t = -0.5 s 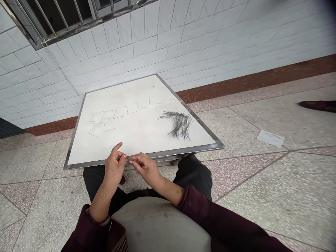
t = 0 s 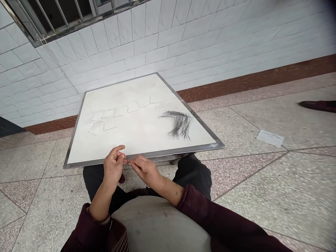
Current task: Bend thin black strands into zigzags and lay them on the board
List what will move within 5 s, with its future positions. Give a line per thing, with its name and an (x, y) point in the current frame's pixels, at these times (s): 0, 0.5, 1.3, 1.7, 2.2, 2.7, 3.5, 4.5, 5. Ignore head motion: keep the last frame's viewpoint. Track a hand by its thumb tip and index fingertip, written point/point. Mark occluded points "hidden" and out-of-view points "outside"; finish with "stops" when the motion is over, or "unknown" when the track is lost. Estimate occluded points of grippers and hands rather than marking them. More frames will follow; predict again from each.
thin black strand: (126, 160) (126, 161) (126, 145) (129, 155) (120, 149) (117, 150) (115, 146) (118, 150) (121, 148)
left hand: (125, 153)/(125, 147) (121, 153)/(120, 145) (109, 148)/(109, 143) (131, 155)/(129, 148) (128, 153)/(126, 147) (126, 153)/(124, 147) (127, 154)/(123, 145) (129, 161)/(126, 149) (132, 158)/(128, 148)
right hand: (132, 163)/(127, 163) (131, 165)/(130, 165) (135, 157)/(135, 157) (132, 161)/(132, 160) (131, 163)/(131, 161) (131, 162)/(131, 161) (130, 162)/(130, 162) (131, 167)/(128, 168) (135, 164)/(131, 165)

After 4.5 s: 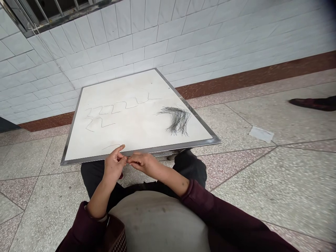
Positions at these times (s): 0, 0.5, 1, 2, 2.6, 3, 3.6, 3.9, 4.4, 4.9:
thin black strand: (117, 146) (120, 144) (123, 144) (119, 141) (119, 141) (130, 155) (128, 151) (130, 151) (129, 150) (137, 152)
left hand: (127, 157)/(125, 145) (130, 154)/(127, 145) (132, 157)/(129, 147) (131, 154)/(126, 143) (129, 154)/(127, 145) (137, 162)/(140, 161) (121, 153)/(121, 145) (124, 155)/(123, 143) (125, 157)/(128, 144) (128, 163)/(137, 150)
right hand: (130, 163)/(126, 164) (134, 160)/(130, 161) (133, 161)/(131, 162) (134, 152)/(133, 153) (143, 144)/(146, 136) (131, 150)/(128, 148) (135, 149)/(132, 151) (135, 148)/(135, 152) (137, 150)/(130, 150) (140, 152)/(138, 158)

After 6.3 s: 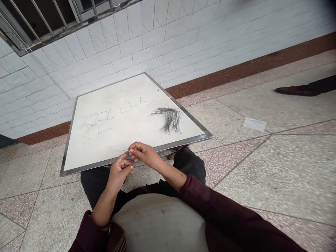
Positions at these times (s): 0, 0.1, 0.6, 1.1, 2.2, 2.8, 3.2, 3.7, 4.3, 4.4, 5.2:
thin black strand: (125, 152) (123, 151) (111, 144) (112, 147) (118, 141) (127, 145) (128, 148) (122, 156) (123, 155) (127, 154) (128, 155)
left hand: (135, 165)/(129, 153) (133, 163)/(129, 153) (119, 156)/(114, 149) (121, 157)/(117, 148) (122, 158)/(118, 148) (127, 161)/(124, 150) (132, 162)/(126, 150) (115, 156)/(112, 145) (115, 157)/(113, 146) (126, 160)/(119, 145) (119, 155)/(118, 148)
right hand: (129, 150)/(129, 151) (128, 148)/(128, 149) (135, 152)/(133, 148) (132, 154)/(132, 151) (134, 158)/(131, 156) (136, 164)/(131, 165) (131, 156)/(129, 152) (128, 159)/(128, 160) (130, 158)/(127, 154) (133, 157)/(129, 152) (132, 152)/(132, 151)

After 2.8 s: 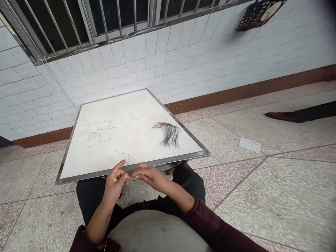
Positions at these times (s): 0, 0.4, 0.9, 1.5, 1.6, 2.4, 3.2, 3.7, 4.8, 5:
thin black strand: (128, 155) (129, 159) (123, 166) (124, 166) (127, 165) (128, 165) (126, 165) (125, 166) (119, 138) (117, 137)
left hand: (128, 172)/(125, 160) (132, 173)/(126, 161) (116, 165)/(114, 154) (117, 167)/(115, 155) (127, 170)/(121, 155) (120, 165)/(119, 158) (120, 167)/(121, 155) (118, 167)/(123, 157) (102, 162)/(102, 156) (103, 162)/(103, 157)
right hand: (136, 176)/(131, 177) (131, 167)/(130, 163) (129, 170)/(129, 171) (131, 169)/(128, 165) (133, 168)/(129, 163) (133, 163)/(132, 162) (131, 165)/(130, 166) (132, 167)/(130, 168) (118, 135)/(118, 134) (117, 132)/(117, 132)

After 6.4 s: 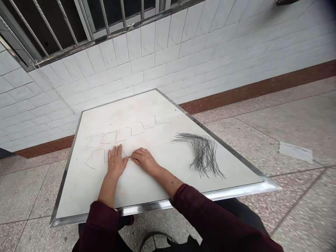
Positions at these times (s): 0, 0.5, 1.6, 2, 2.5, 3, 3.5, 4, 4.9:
left hand: (127, 157)/(122, 145) (124, 156)/(122, 145) (122, 155)/(122, 144) (123, 154)/(122, 143) (120, 152)/(119, 142) (112, 156)/(111, 150) (130, 184)/(131, 176) stops
right hand: (132, 159)/(131, 158) (130, 157)/(129, 160) (130, 158)/(128, 161) (131, 157)/(126, 160) (132, 154)/(127, 155) (143, 141)/(138, 141) (152, 181)/(146, 180) (234, 154)/(222, 153) (188, 148)/(189, 149)

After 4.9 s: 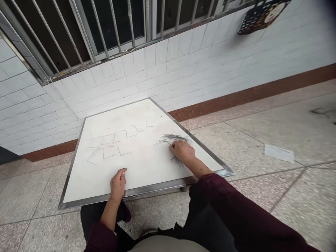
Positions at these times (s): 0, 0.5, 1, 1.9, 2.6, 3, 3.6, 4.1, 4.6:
thin black strand: hidden (170, 141) (176, 138) (138, 173) (145, 168) (138, 176) (136, 183) (139, 186) (139, 183)
left hand: (123, 172)/(127, 170) (122, 173)/(127, 170) (123, 173)/(126, 170) (125, 172)/(128, 166) (131, 184)/(133, 172) (133, 187)/(136, 175) (130, 188)/(130, 173) (136, 191)/(136, 175) (133, 191)/(132, 172)
right hand: (171, 147)/(173, 148) (173, 143)/(174, 144) (183, 136)/(184, 138) (147, 181)/(148, 181) (155, 172)/(152, 171) (145, 183)/(140, 181) (144, 185)/(139, 181) (147, 188)/(139, 183) (147, 183)/(141, 181)

